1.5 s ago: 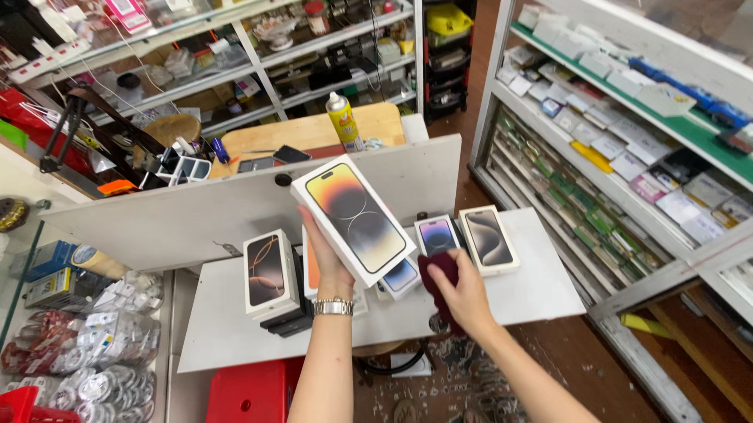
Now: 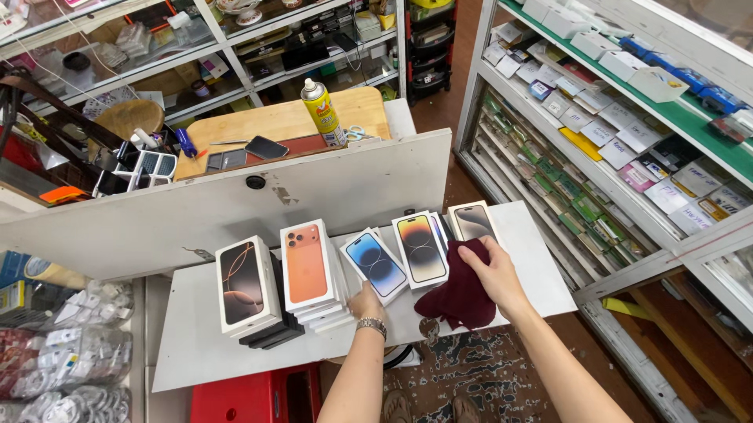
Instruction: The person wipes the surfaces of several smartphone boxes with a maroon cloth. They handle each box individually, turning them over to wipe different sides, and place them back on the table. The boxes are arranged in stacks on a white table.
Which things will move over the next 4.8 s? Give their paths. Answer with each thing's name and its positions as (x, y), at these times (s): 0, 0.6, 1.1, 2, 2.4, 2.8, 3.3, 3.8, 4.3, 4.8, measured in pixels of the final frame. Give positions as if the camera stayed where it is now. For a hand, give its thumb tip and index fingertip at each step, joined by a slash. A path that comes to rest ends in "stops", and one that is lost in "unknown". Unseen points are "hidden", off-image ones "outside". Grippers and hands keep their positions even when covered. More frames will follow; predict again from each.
maroon cloth: (461, 288) (446, 300) (453, 272) (523, 297) (501, 292) (533, 265) (505, 294) (496, 283) (510, 278) (519, 291)
white box with bright blue phone picture: (375, 264) (371, 260) (423, 258) (470, 259) (472, 274) (473, 279) (470, 275) (465, 282) (471, 286) (480, 286)
left hand: (368, 280)/(361, 290) (371, 274)/(375, 278) (426, 273)/(435, 267) (458, 279)/(464, 273) (462, 273)/(466, 285) (460, 292)/(458, 284) (465, 288)/(452, 256) (452, 293)/(462, 260) (456, 303)/(457, 271) (472, 277)/(476, 261)
right hand: (462, 250)/(465, 254) (446, 265)/(448, 266) (443, 271)/(462, 267) (521, 249)/(518, 253) (497, 263)/(508, 263) (547, 221)/(545, 230) (539, 235)/(528, 236) (480, 245)/(491, 239) (501, 233)/(513, 239) (503, 247)/(494, 241)

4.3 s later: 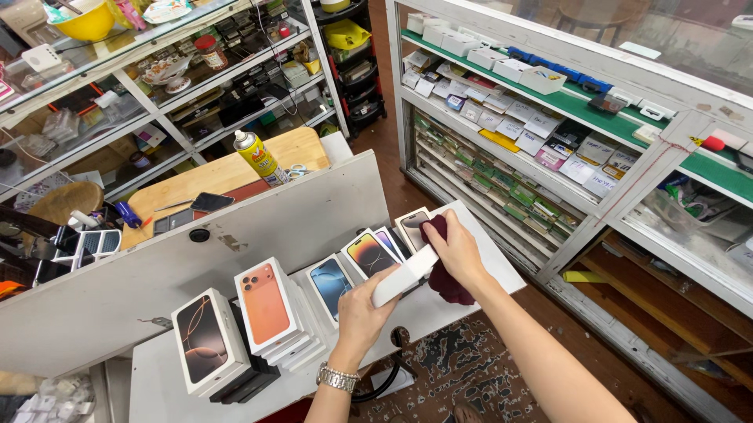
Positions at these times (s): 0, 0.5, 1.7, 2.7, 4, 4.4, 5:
maroon cloth: (445, 264) (457, 275) (427, 259) (434, 288) (440, 309) (423, 268) (414, 238)
white box with bright blue phone picture: (404, 276) (415, 276) (401, 259) (402, 280) (386, 242) (395, 248) (405, 267)
left hand: (398, 296)/(393, 267) (409, 270)/(413, 256) (406, 275)/(398, 246) (364, 242)/(396, 239) (329, 216)/(366, 203) (377, 220)/(395, 227) (378, 228)/(404, 228)
right hand: (427, 226)/(440, 230) (434, 239)/(429, 236) (436, 267)/(427, 238) (426, 260)/(414, 248) (455, 268)/(434, 267) (408, 297)/(422, 254) (414, 244)/(412, 222)

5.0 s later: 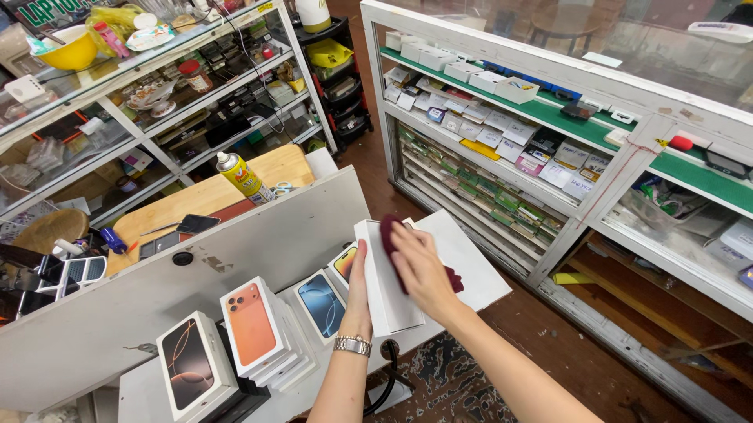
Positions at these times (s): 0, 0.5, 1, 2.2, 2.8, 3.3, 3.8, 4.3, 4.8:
maroon cloth: (397, 249) (383, 232) (438, 277) (369, 305) (370, 319) (375, 313) (381, 311) (373, 309) (343, 299)
white box with bright blue phone picture: (389, 278) (392, 279) (342, 258) (352, 259) stops
white box with teal phone picture: (321, 305) (321, 305) (321, 305) (321, 305) (321, 305) (328, 290) (334, 286) (294, 286) (306, 286)
left hand: (361, 241)/(388, 239) (362, 240)/(392, 239) (332, 225)/(321, 235) (317, 294)/(321, 297) (330, 305)/(311, 324) (327, 290)/(335, 297) (338, 287)/(343, 294) (311, 283)/(302, 286) (313, 285)/(317, 279)
right hand: (396, 256)/(394, 233) (383, 252)/(380, 229) (444, 243)/(432, 241) (362, 270)/(356, 267) (365, 289)/(362, 283) (373, 279)/(369, 275) (378, 276)/(373, 272) (373, 273)/(368, 266) (340, 286)/(338, 270)

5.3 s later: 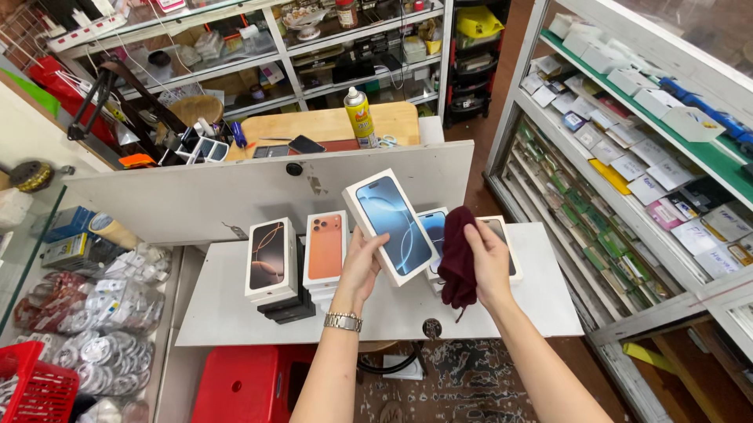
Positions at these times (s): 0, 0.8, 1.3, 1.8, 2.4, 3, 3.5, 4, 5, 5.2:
maroon cloth: (456, 258) (409, 256) (406, 261) (431, 245) (402, 262) (422, 285) (397, 282) (448, 289) (423, 286) (406, 295)
white box with teal phone picture: (391, 226) (393, 241) (372, 254) (343, 246) (361, 257) (338, 236) (353, 227) (373, 241) (382, 256) (382, 256)
left hand: (387, 238)/(381, 220) (381, 263)/(377, 255) (369, 272)/(365, 265) (344, 269)/(331, 234) (366, 273)/(360, 260) (339, 250)/(331, 234) (356, 236)/(343, 231) (380, 248)/(360, 234) (333, 239)/(294, 231) (353, 264)/(297, 238)
right hand: (470, 229)/(462, 218) (411, 255)/(399, 227) (410, 248)/(399, 223) (457, 205)/(438, 195) (401, 236)/(393, 232) (437, 240)/(428, 239) (403, 269)/(406, 256) (466, 255)/(462, 250) (432, 251)/(424, 249) (410, 258)/(403, 255)

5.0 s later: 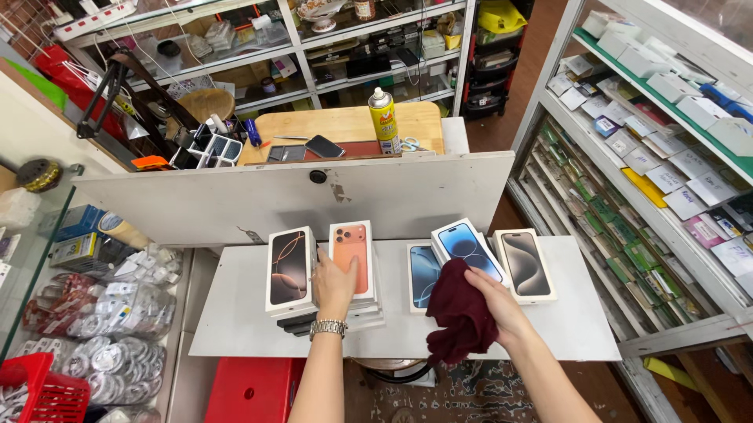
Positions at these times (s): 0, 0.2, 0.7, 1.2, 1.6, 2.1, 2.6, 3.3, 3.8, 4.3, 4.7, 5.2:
maroon cloth: (460, 311) (441, 320) (409, 305) (462, 331) (481, 294) (453, 315) (453, 295) (483, 277) (427, 312) (472, 266) (414, 262) (411, 298)
white box with orange phone picture: (351, 258) (347, 264) (361, 264) (415, 307) (464, 299) (467, 323) (484, 332) (430, 316) (443, 336) (458, 386) (461, 377) (444, 360)
left hand: (359, 255)/(317, 245) (380, 283)/(321, 253) (392, 285)/(336, 249) (397, 268)/(398, 250) (428, 285)/(424, 259) (423, 300)/(424, 269) (428, 302)/(422, 275) (370, 270)/(382, 256) (391, 276)/(417, 269) (387, 290)/(432, 288) (389, 281)/(425, 275) (383, 270)/(418, 271)
right hand: (471, 274)/(459, 269) (446, 281)/(435, 275) (403, 272)/(403, 258) (445, 309)/(439, 273) (488, 286)/(495, 259) (444, 281)/(437, 259) (458, 251)/(452, 233) (504, 260)/(478, 252) (415, 325)/(425, 297) (468, 238)/(475, 228) (414, 277)/(419, 235) (406, 315)/(411, 291)

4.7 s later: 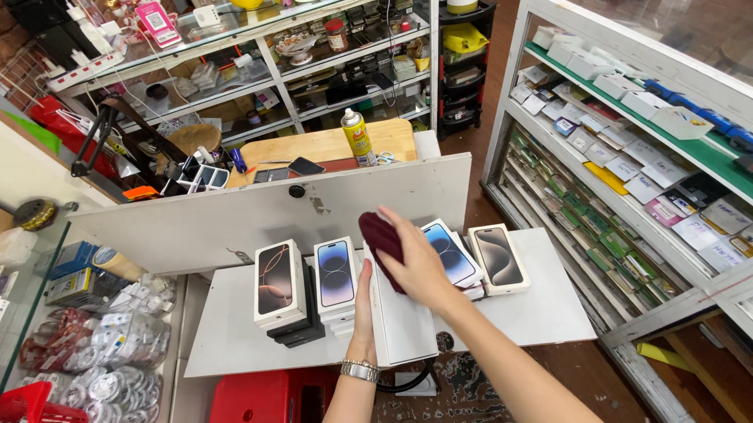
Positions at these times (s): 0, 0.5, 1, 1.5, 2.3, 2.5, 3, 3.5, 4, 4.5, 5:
maroon cloth: (382, 241) (383, 274) (370, 277) (425, 292) (404, 228) (406, 244) (396, 305) (385, 283) (446, 237) (434, 277) (424, 327)
white box with orange phone picture: (401, 305) (387, 294) (367, 264) (361, 262) (397, 277) (391, 270) (369, 252) (385, 250) (389, 272) (402, 264) (366, 245)
left hand: (365, 263)/(398, 257) (359, 254)/(392, 254) (341, 233)/(373, 242) (322, 234)/(357, 227) (368, 238)/(396, 241) (361, 231)/(391, 233) (337, 223)/(370, 218) (358, 228)/(390, 230) (362, 235)/(396, 237) (383, 219)/(377, 214) (364, 207)/(339, 209)
right hand: (384, 254)/(386, 217) (380, 289)/(383, 268) (369, 297)/(371, 279) (422, 295)/(415, 276) (397, 231)/(403, 217) (400, 248)/(406, 232) (399, 318)/(390, 294) (383, 299)/(376, 273) (439, 210)/(441, 206) (413, 243)/(416, 224) (397, 299)/(403, 284)

